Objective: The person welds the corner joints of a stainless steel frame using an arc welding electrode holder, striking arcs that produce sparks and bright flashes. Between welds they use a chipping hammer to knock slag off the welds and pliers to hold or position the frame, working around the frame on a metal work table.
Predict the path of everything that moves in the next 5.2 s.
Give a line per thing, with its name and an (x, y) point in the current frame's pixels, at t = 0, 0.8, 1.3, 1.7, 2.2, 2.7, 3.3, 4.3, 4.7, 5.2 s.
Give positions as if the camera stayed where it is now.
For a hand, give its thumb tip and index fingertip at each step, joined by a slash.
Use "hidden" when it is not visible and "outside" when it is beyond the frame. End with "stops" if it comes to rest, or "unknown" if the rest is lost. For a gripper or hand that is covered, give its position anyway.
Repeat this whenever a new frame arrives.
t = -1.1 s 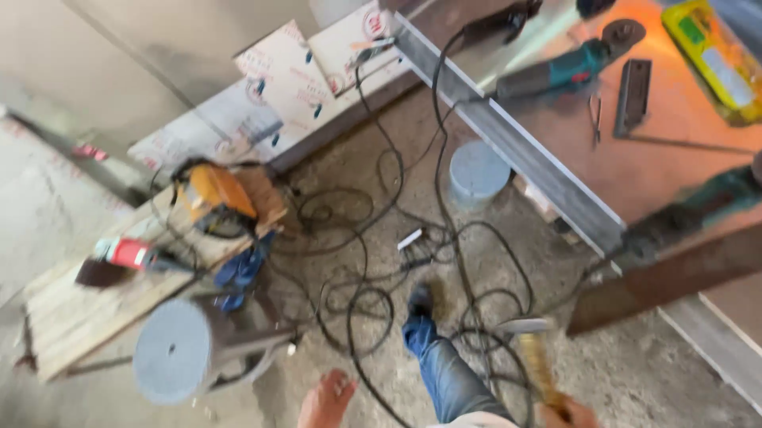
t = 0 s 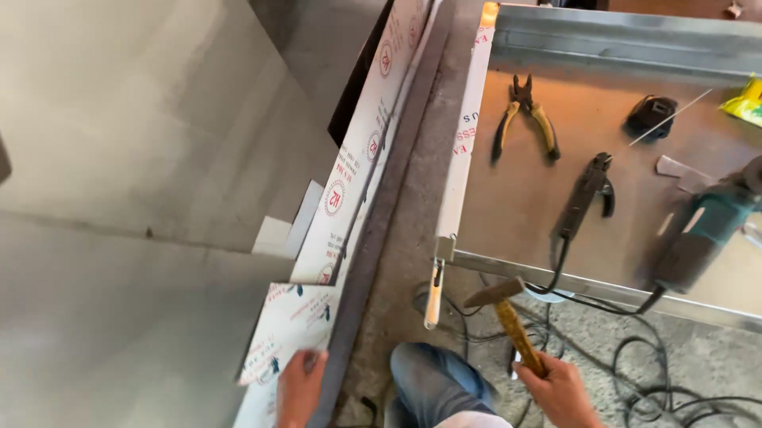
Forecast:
hammer with yellow wooden handle: (518, 333) (482, 214) (514, 130) (541, 59) outside outside outside outside outside outside
left hand: (325, 356)/(316, 357) (433, 161)/(416, 162) (472, 71)/(452, 88) (478, 57)/(466, 74) (487, 52)/(485, 69) (489, 50)/(480, 69) (489, 44)/(479, 65) (486, 46)/(474, 71) (455, 9)/(480, 32) (459, 15)/(483, 31)
right hand: (517, 367)/(524, 373) (462, 240)/(477, 239) (499, 141)/(514, 144) (533, 66)/(549, 69) outside outside outside outside outside outside

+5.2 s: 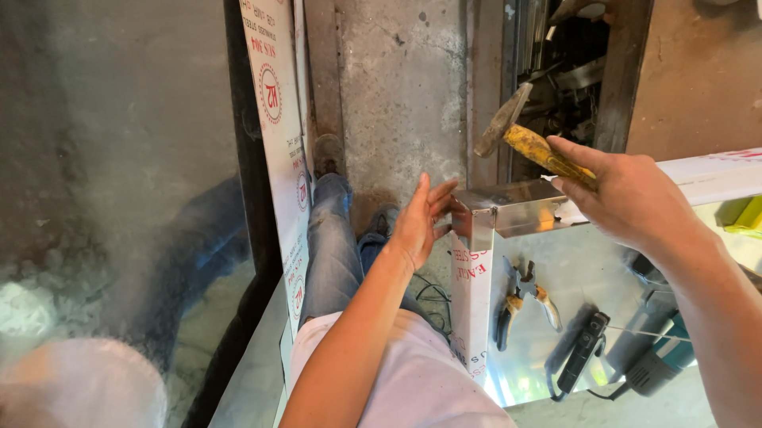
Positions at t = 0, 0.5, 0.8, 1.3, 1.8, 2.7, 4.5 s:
hammer with yellow wooden handle: (552, 159) (558, 162) (559, 163) (574, 171) (602, 220) (569, 317) (551, 307)
left hand: (425, 179)/(463, 191) (422, 190)/(464, 208) (421, 195)/(460, 209) (452, 234)/(431, 209) (472, 237)/(448, 203) (483, 269)/(434, 225) (594, 198)/(591, 185)
right hand: (557, 185)/(555, 136) (563, 188)/(562, 141) (563, 190)/(563, 143) (579, 205)/(593, 169) (604, 255)/(612, 237) (565, 328)/(567, 320) unknown

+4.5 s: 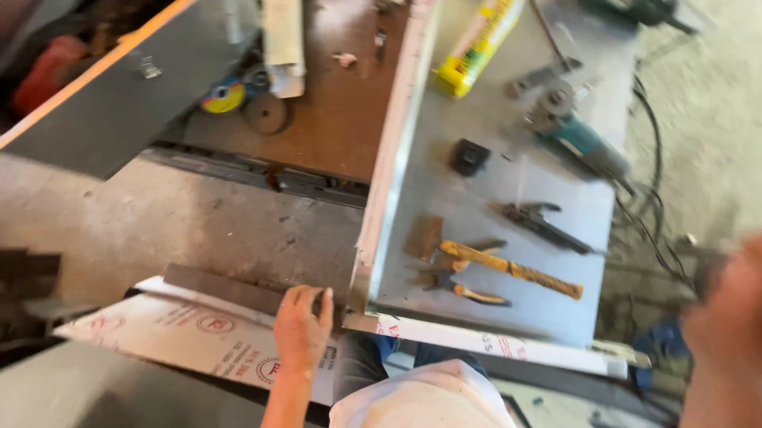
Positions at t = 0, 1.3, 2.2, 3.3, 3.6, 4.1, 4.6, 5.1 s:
black welding electrode holder with rod: (542, 226) outside (234, 405) (204, 386) (198, 392) (222, 371) (246, 371) (208, 355)
left hand: (330, 290)/(322, 290) (431, 215)/(411, 214) (421, 220)/(403, 213) (423, 219)/(410, 201) (426, 221)/(404, 207) (324, 328)/(361, 306) (348, 335)/(364, 306) (370, 275)/(375, 264)

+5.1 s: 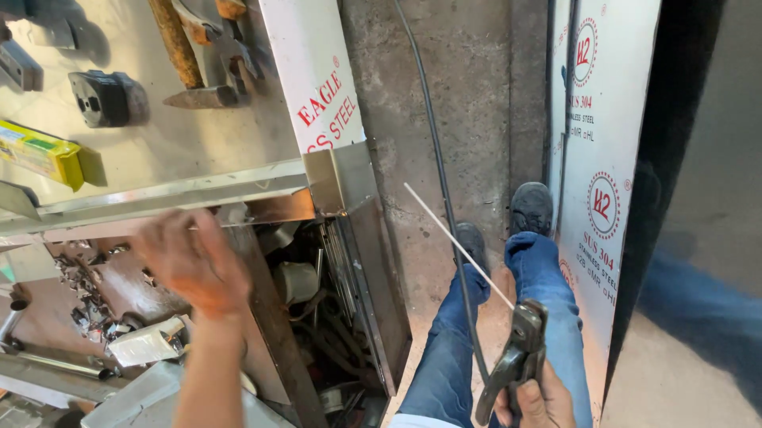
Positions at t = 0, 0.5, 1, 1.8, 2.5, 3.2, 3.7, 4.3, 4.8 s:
black welding electrode holder with rod: (519, 357) (503, 360) (496, 353) (491, 355) (488, 353) (489, 356) (485, 351) (491, 356) hidden
left hand: (218, 211)/(201, 210) (186, 176)/(197, 201) (185, 177)/(196, 203) (184, 177)/(196, 203) (183, 178)/(193, 201) (182, 176)/(195, 199) (184, 178)/(192, 196) (183, 175)/(194, 201) (125, 74)/(133, 28)
right hand: (529, 386)/(514, 342) (513, 396)/(482, 363) (503, 389)/(483, 355) (499, 387)/(482, 353) (500, 385)/(481, 346) (496, 384)/(483, 351) (509, 364)/(487, 344) (501, 386)/(490, 350) unknown

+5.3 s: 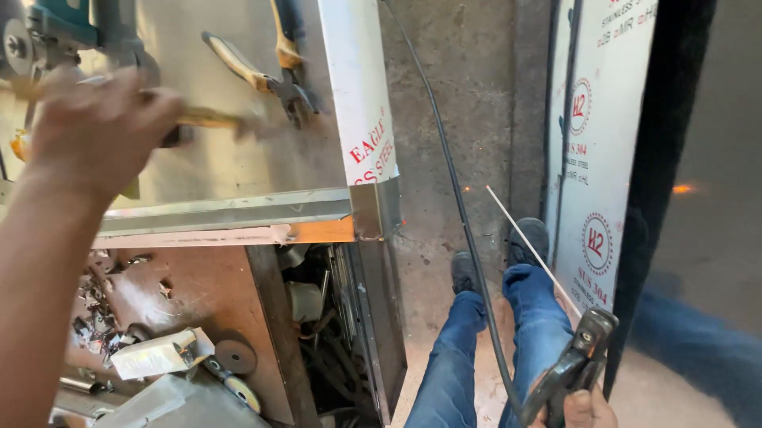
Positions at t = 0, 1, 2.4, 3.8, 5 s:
black welding electrode holder with rod: hidden (585, 378) (509, 393) (512, 390) (538, 385)
hammer with yellow wooden handle: (167, 112) (310, 329) (305, 317) stops
left hand: (160, 114)/(154, 121) (373, 318)/(356, 292) (360, 305)/(342, 275) (359, 306)/(340, 276) (370, 319)/(352, 292)

